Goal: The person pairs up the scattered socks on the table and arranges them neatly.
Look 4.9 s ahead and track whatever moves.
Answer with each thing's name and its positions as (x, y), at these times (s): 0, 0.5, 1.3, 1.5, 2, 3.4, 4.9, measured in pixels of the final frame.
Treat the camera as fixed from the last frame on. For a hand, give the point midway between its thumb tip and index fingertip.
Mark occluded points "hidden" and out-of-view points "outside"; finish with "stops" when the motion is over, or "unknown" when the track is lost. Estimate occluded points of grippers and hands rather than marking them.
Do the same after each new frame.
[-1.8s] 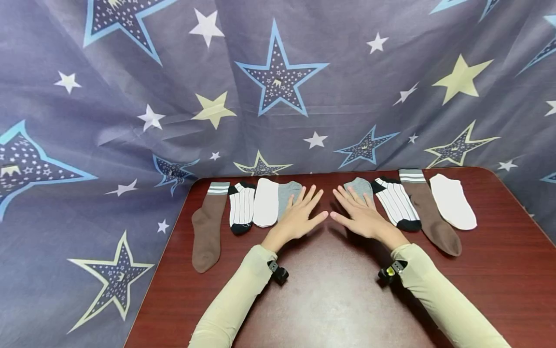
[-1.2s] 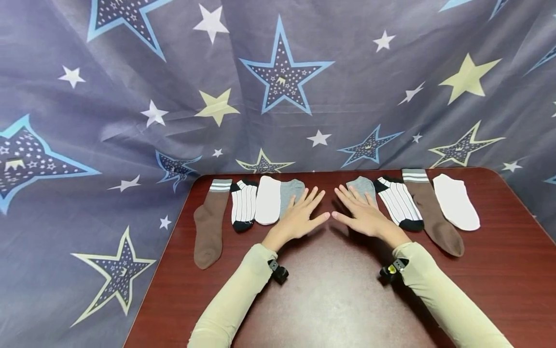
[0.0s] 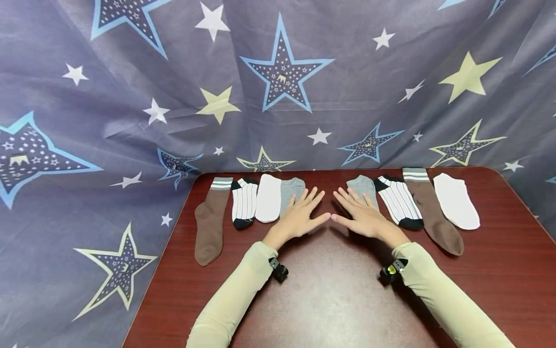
gray ankle sock: (364, 189) (364, 189) (364, 189) (364, 189) (364, 189) (364, 189) (359, 202)

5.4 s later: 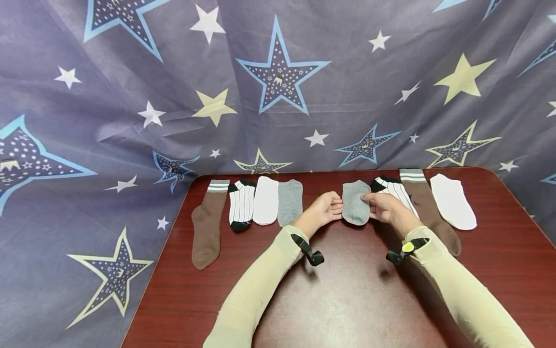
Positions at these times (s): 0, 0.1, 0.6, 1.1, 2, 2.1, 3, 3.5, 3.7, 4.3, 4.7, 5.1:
gray ankle sock: (355, 203) (355, 203) (354, 205) (349, 208) (341, 203) (341, 204) (334, 200) (334, 199) (335, 199) (336, 200) stops
left hand: (335, 200) (336, 200) (341, 199) (340, 196) (326, 190) (325, 191) (312, 183) (306, 185) (305, 186) (306, 190) (306, 192) (307, 194)
right hand: (352, 198) (351, 198) (346, 202) (343, 205) (340, 206) (340, 206) (341, 207) (344, 203) (346, 201) (351, 200) stops

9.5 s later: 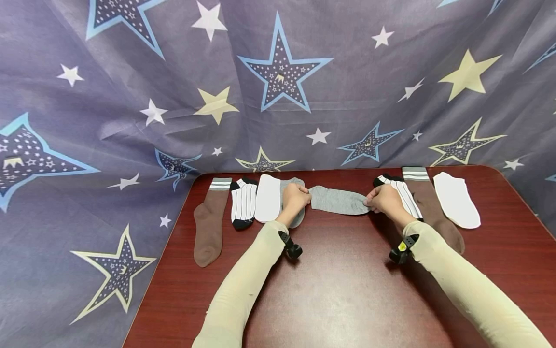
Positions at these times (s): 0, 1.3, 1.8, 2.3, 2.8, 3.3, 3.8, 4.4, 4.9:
gray ankle sock: (298, 215) (298, 215) (298, 215) (298, 215) (296, 205) (295, 205) (294, 206) stops
left hand: (301, 195) (292, 188) (280, 184) (276, 189) (278, 189) (275, 192) stops
right hand: (358, 203) (350, 187) (329, 184) (311, 191) (307, 200) (302, 202) (299, 200) (295, 203) (289, 203)

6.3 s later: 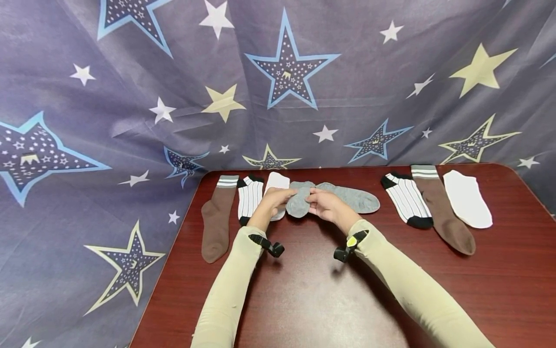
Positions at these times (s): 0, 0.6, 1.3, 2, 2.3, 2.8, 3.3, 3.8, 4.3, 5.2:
gray ankle sock: (300, 200) (301, 203) (304, 199) (307, 196) (310, 193) (319, 190) (331, 187) (342, 189) (346, 194) (346, 197)
left hand: (290, 193) (295, 189) (296, 184) (292, 180) (291, 176) (294, 178) (302, 180) (309, 184) (315, 189) (316, 191)
right hand: (295, 194) (293, 198) (298, 203) (310, 207) (315, 205) (329, 198) (344, 186) (359, 185) (361, 188) (361, 195)

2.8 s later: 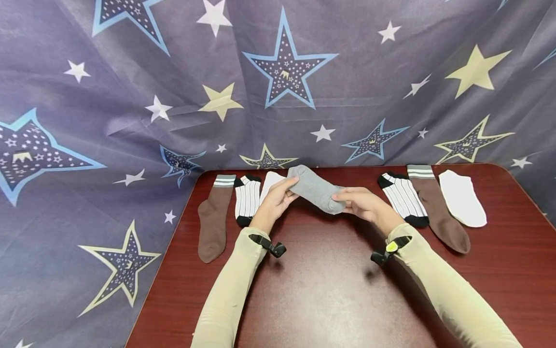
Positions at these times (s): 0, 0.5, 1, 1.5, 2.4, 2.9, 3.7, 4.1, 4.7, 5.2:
gray ankle sock: (316, 189) (328, 186) (339, 189) (343, 193) (344, 196) (340, 197) (330, 198) stops
left hand: (291, 177) (300, 180) (306, 184) (312, 188) (313, 191) (309, 191) (299, 191) stops
right hand: (326, 197) (342, 186) (357, 184) (358, 188) (358, 195) (355, 196) (344, 196) stops

